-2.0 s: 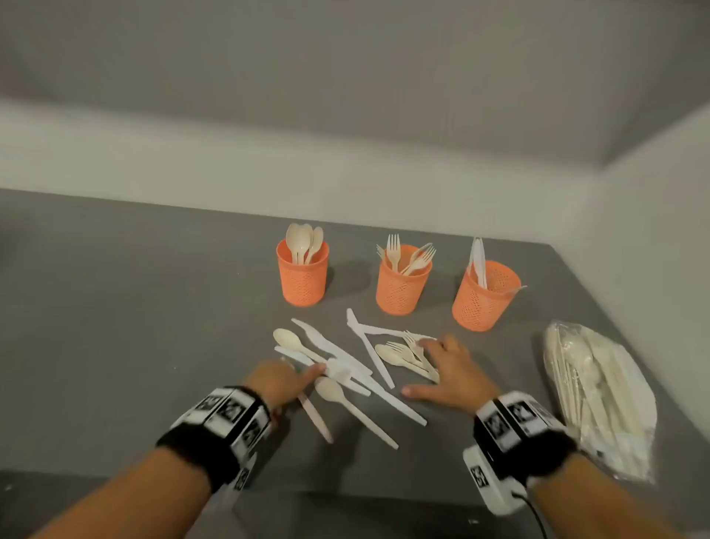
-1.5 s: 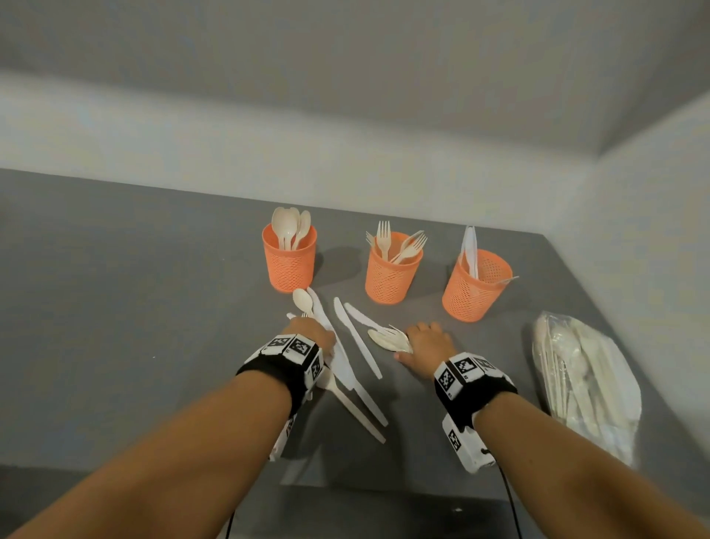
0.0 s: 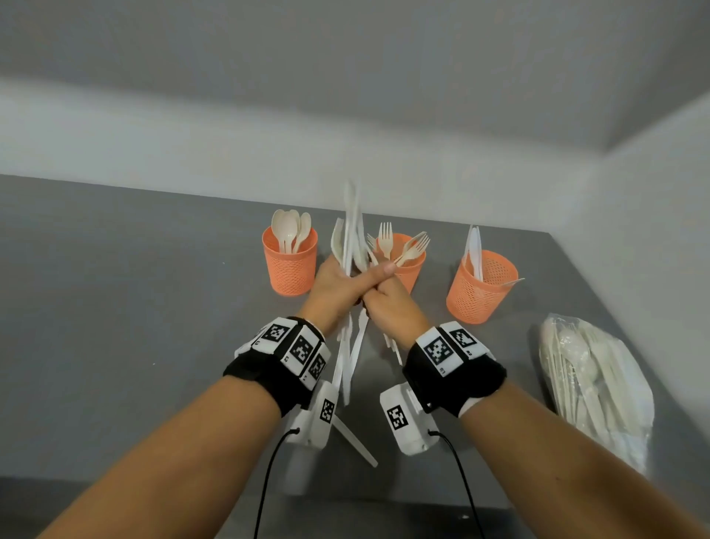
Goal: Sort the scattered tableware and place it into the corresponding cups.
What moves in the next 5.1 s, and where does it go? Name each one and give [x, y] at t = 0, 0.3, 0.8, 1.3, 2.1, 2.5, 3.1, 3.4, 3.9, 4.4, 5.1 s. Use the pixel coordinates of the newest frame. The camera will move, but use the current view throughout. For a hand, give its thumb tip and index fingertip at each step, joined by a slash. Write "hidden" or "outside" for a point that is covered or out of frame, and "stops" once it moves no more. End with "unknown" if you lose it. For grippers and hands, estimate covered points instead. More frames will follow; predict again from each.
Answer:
small bunch of mixed plastic cutlery: [352, 278] [324, 283] [279, 270] [272, 273] [332, 266] [324, 265] [301, 285] [303, 287] [312, 269] [331, 264] [374, 281]
cream plastic spoon: [348, 436] [348, 436] [348, 436] [348, 436] [348, 436] [348, 436] [328, 374] [344, 298] hidden hidden hidden
white plastic knife: hidden hidden [353, 341] [344, 339] [505, 221] hidden hidden hidden hidden hidden hidden
left hand: [388, 265]/[382, 255] [345, 255]/[344, 268] [303, 238]/[299, 242] [300, 247]/[294, 254] [355, 240]/[349, 251] [346, 235]/[336, 248] [329, 260]/[317, 268] [327, 261]/[316, 270] [332, 244]/[325, 242] [355, 251]/[353, 249] [400, 293]/[396, 270]
right hand: [361, 285]/[344, 263] [337, 299]/[326, 271] [337, 337]/[364, 321] [371, 355]/[378, 342] [503, 227]/[503, 230] [458, 247]/[456, 228] [336, 382]/[341, 370] [354, 292]/[352, 297] [355, 287]/[354, 295] [360, 312]/[349, 317] [375, 245]/[362, 256]

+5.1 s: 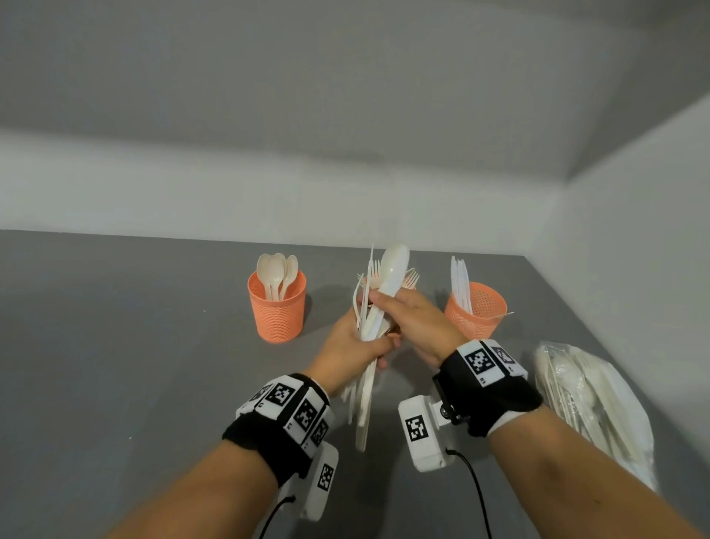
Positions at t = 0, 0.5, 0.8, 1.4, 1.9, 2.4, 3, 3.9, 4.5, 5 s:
small bunch of mixed plastic cutlery: [372, 328] [372, 332] [372, 339] [385, 341] [378, 334] [371, 328] [374, 307] [366, 325] [323, 320] [302, 318]
white plastic knife: hidden [402, 298] [449, 273] [448, 269] [464, 289] hidden hidden hidden hidden hidden
white plastic knife: hidden hidden hidden hidden [370, 289] [370, 281] [407, 235] [467, 285] hidden hidden
few cream plastic forks: hidden hidden hidden hidden hidden hidden hidden [382, 331] [366, 340] [345, 304]
left hand: [399, 339]/[393, 314] [406, 329]/[403, 318] [401, 328]/[399, 329] [411, 338]/[409, 332] [402, 315]/[403, 324] [398, 321]/[388, 301] [385, 317]/[376, 288] [385, 312]/[396, 306] [335, 300]/[348, 293] [317, 299]/[327, 289]
right hand: [371, 290]/[357, 301] [387, 290]/[375, 299] [461, 250]/[443, 260] [460, 241]/[445, 241] [473, 262]/[481, 247] [362, 283]/[364, 272] [406, 223]/[399, 239] [473, 276]/[475, 267] [356, 335]/[355, 336] [343, 303]/[339, 316]

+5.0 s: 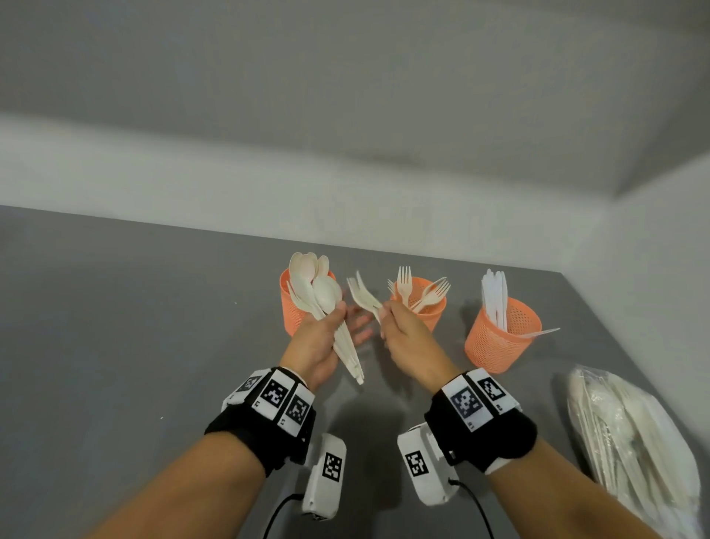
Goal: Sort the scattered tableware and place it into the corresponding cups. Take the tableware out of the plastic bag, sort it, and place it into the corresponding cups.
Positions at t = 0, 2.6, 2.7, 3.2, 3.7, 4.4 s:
clear zip bag of cutlery: [635, 450] [635, 450] [635, 450] hidden hidden [463, 462]

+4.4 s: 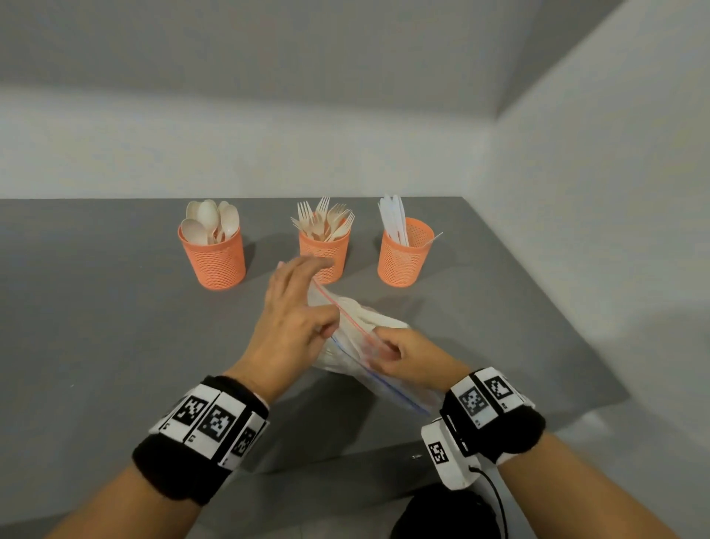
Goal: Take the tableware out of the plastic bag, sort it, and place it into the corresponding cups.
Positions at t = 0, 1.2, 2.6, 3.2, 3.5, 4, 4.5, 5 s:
clear zip bag of cutlery: [361, 347] [344, 342] [357, 344] [340, 351] [351, 366] stops
large bunch of mixed plastic cutlery: hidden [334, 329] [410, 286] [416, 288] [369, 266] [330, 273] [301, 255] [318, 239]
left hand: [321, 325]/[317, 337] [297, 341]/[301, 282] [310, 310]/[333, 294] [376, 350]/[361, 311] [385, 298]/[379, 252] [351, 277]/[366, 266] [313, 250]/[337, 249] [328, 227]/[354, 230]
right hand: [360, 365]/[369, 362] [336, 364]/[329, 314] [376, 301]/[378, 286] [390, 273]/[392, 269] [344, 251]/[337, 256] [334, 242]/[353, 236] [310, 261]/[313, 249] [327, 244]/[326, 236]

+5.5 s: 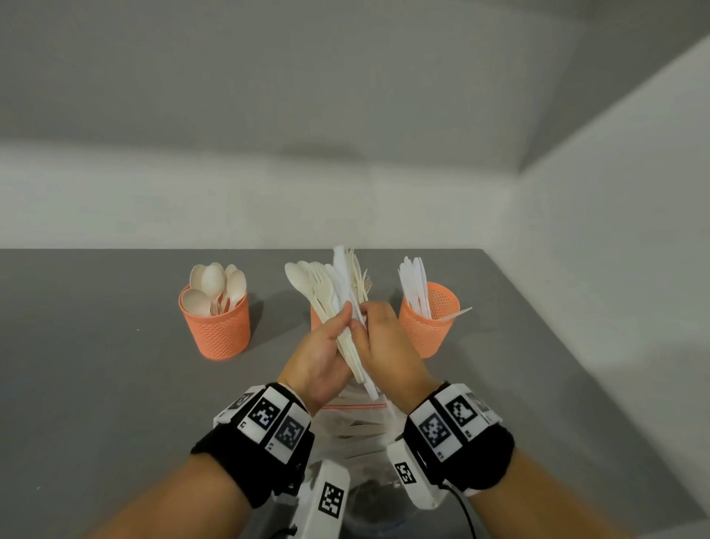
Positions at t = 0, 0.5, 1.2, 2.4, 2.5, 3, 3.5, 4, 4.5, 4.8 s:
large bunch of mixed plastic cutlery: [342, 315] [338, 308] [330, 305] [316, 302] [316, 299] [298, 294] [274, 279] [316, 295] [333, 304] [335, 310]
bunch of white plastic knives: hidden hidden hidden [357, 302] [353, 302] [365, 328] [370, 328] [445, 227] [430, 260] [418, 283]
left hand: [351, 301]/[363, 295] [351, 304]/[362, 292] [351, 301]/[364, 296] [336, 297]/[350, 282] [335, 291]/[348, 282] [322, 276]/[330, 277] [295, 263]/[297, 266] [345, 282]/[350, 276] [353, 305]/[367, 304] [359, 315]/[369, 305]
right hand: [351, 313]/[353, 303] [355, 307]/[355, 300] [367, 304]/[353, 314] [337, 344]/[344, 326] [338, 347]/[342, 324] [354, 335]/[349, 339] [373, 346]/[371, 352] [429, 247]/[430, 246] [388, 240]/[388, 231] [335, 283]/[343, 274]

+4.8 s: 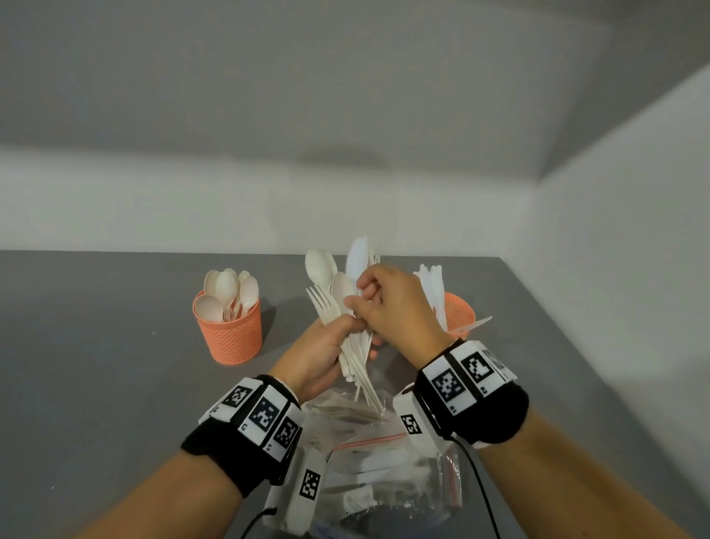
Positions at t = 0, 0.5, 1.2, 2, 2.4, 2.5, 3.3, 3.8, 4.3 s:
large bunch of mixed plastic cutlery: [346, 320] [343, 325] [341, 323] [339, 333] [337, 325] [334, 324] [328, 325] [292, 316] [291, 311]
few white plastic knives: [357, 278] [365, 291] [400, 306] [476, 226] [465, 261] [455, 281] [435, 296] stops
bunch of cream plastic forks: hidden hidden hidden hidden hidden hidden [354, 282] [375, 274] [340, 284]
left hand: [370, 325]/[381, 315] [367, 331]/[374, 310] [362, 310]/[382, 317] [361, 329]/[369, 338] [363, 319]/[375, 328] [363, 317]/[377, 319] [358, 308]/[376, 311] [316, 296]/[322, 309] [321, 303]/[334, 320]
right hand: [347, 292]/[356, 283] [355, 288]/[360, 304] [367, 278]/[372, 275] [461, 214]/[453, 216] [457, 255]/[452, 261] [441, 277]/[437, 284] [335, 287]/[336, 299] [349, 257]/[352, 255] [335, 258]/[330, 273]

